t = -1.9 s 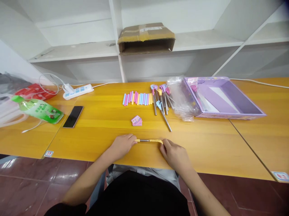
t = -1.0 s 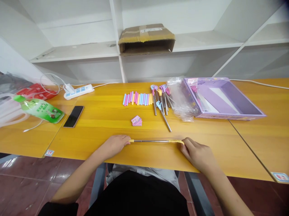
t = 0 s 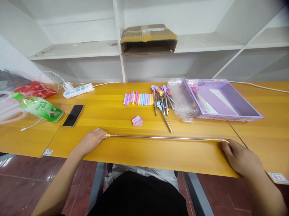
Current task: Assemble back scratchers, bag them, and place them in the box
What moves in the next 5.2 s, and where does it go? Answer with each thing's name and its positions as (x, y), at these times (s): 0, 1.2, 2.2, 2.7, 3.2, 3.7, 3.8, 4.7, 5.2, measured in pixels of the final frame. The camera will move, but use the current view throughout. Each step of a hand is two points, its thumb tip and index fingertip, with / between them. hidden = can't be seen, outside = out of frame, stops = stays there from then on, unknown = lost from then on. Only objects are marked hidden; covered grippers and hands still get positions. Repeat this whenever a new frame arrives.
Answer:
yellow back scratcher: (164, 138) (150, 124) (143, 116) (143, 116) (144, 117) (137, 110) (136, 109) (172, 103) (147, 120)
clear plastic bag: hidden hidden hidden (178, 93) (178, 94) (172, 76) (155, 84) (117, 106) (108, 104)
left hand: (107, 136)/(106, 137) (138, 128)/(139, 125) (134, 122)/(135, 119) (134, 122)/(135, 120) (135, 123)/(136, 120) (133, 118)/(137, 118) (135, 119)/(138, 118) (129, 113)/(129, 116) (120, 106)/(119, 111)
right hand: (218, 142)/(223, 147) (166, 123)/(169, 127) (181, 103)/(186, 99) (177, 105)/(182, 103) (179, 105)/(181, 101) (177, 101)/(178, 98) (165, 107)/(166, 104) (164, 108)/(162, 114) (148, 122)/(151, 127)

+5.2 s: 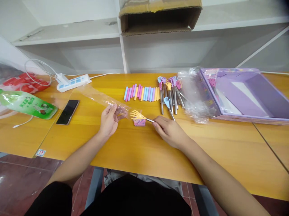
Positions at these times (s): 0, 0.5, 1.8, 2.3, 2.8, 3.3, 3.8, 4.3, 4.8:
yellow back scratcher: (151, 121) (146, 122) (128, 115) (126, 113) (128, 114) (129, 115) (130, 115) (131, 117) (130, 126)
clear plastic bag: (103, 100) (116, 108) (127, 114) (126, 113) (125, 110) (124, 111) (127, 111) (126, 110) (127, 121)
left hand: (117, 103)/(117, 110) (134, 117)/(134, 115) (139, 123)/(139, 123) (135, 118)/(134, 119) (142, 129)/(143, 126) (147, 136)/(146, 122) (146, 136)/(148, 122) (147, 138)/(147, 135) (126, 113)/(127, 108)
right hand: (153, 124)/(155, 129) (150, 125)/(152, 131) (144, 136)/(146, 124) (148, 139)/(144, 132) (146, 132)/(146, 132) (144, 130)/(149, 132) (143, 136)/(145, 139) (146, 132)/(145, 143) (144, 144)/(148, 153)

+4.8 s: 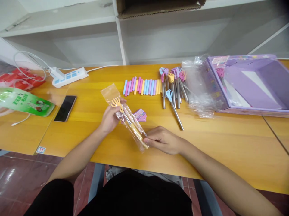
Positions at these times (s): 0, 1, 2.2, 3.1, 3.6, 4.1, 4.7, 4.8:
yellow back scratcher: (130, 123) (133, 145) (140, 159) (138, 166) (138, 167) stops
clear plastic bag: (126, 118) (133, 142) (140, 156) (138, 161) (138, 162) stops
pink and purple label card: (140, 114) (140, 114) (145, 115) (142, 117) (141, 122) (142, 120) (140, 123) (140, 124)
left hand: (124, 109)/(126, 104) (137, 123)/(140, 121) (140, 123)/(144, 123) (143, 124)/(145, 125) (147, 129)/(147, 127) (148, 132)/(144, 134) (146, 131)/(146, 131) (147, 131)/(146, 131)
right hand: (144, 141)/(149, 150) (144, 115)/(141, 110) (150, 114)/(151, 113) (150, 120)/(147, 115) (150, 124)/(150, 122) (148, 120)/(148, 118) (146, 123)/(145, 120) (147, 124)/(144, 121)

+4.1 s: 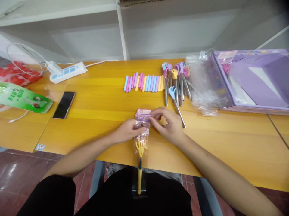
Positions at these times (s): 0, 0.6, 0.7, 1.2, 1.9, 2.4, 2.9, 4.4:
yellow back scratcher: (140, 166) (140, 166) (140, 166) (141, 166) (141, 166) (141, 167) (141, 166) (243, 73)
clear plastic bag: (140, 161) (140, 161) (140, 161) (141, 159) (141, 160) (142, 161) (141, 161) (269, 59)
pink and purple label card: (144, 118) (143, 121) (143, 122) (144, 124) (144, 126) (144, 127) (144, 126) hidden
left hand: (149, 129)/(145, 132) (148, 129)/(147, 129) (148, 129)/(147, 129) (147, 131)/(145, 116) (145, 131)/(147, 122) (144, 131)/(144, 124) (145, 128)/(142, 125) (137, 121)/(141, 111)
right hand: (150, 118)/(150, 115) (148, 120)/(147, 118) (148, 121)/(146, 119) (154, 115)/(148, 120) (155, 115)/(149, 120) (154, 115)/(154, 119) (144, 128)/(146, 126) (202, 91)/(195, 96)

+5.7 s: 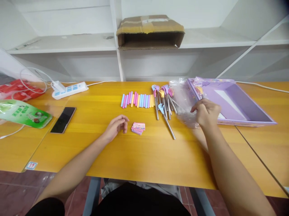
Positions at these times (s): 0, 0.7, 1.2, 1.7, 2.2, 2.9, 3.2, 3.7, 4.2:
blue handle grip: (122, 100) (122, 100) (118, 103) (132, 121) (134, 125) (134, 126) (136, 130) (139, 133) (140, 135)
blue-claw telescopic back scratcher: (167, 122) (167, 122) (168, 121) (171, 117) (163, 121) (161, 123) (157, 126) (152, 130) (151, 132)
left hand: (125, 120)/(127, 122) (122, 105)/(122, 99) (117, 106)/(117, 104) (128, 123)/(129, 124) (129, 126)/(132, 127) (130, 128)/(132, 126) (133, 132)/(137, 130) (136, 136)/(141, 134) (138, 137)/(143, 135)
right hand: (198, 108)/(193, 112) (165, 109)/(168, 110) (165, 117)/(170, 122) (176, 110)/(170, 115) (168, 116)/(163, 120) (167, 119)/(160, 122) (162, 123)/(153, 126) (154, 129)/(142, 129) (151, 132)/(140, 134)

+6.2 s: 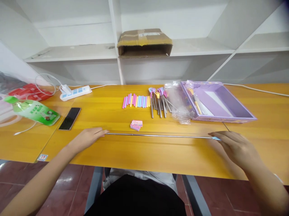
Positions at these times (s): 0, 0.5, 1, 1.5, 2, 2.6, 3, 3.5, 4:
blue handle grip: (105, 133) (103, 132) (113, 135) (137, 146) (136, 144) (135, 145) (108, 134) (99, 135) (100, 136)
blue-claw telescopic back scratcher: (163, 136) (160, 135) (156, 136) (148, 146) (147, 144) (146, 144) (154, 136) (158, 139) (157, 139)
left hand: (100, 135)/(108, 133) (105, 134)/(105, 128) (113, 137)/(114, 134) (134, 146)/(133, 146) (139, 147)/(136, 146) (139, 145)/(132, 146) (112, 135)/(105, 137) (104, 136)/(98, 138) (105, 138)/(99, 139)
right hand: (215, 139)/(210, 135) (210, 139)/(208, 136) (197, 142)/(193, 137) (159, 145)/(156, 145) (155, 146)/(150, 143) (159, 145)/(153, 142) (201, 141)/(194, 135) (207, 145)/(205, 138) (208, 145)/(204, 139)

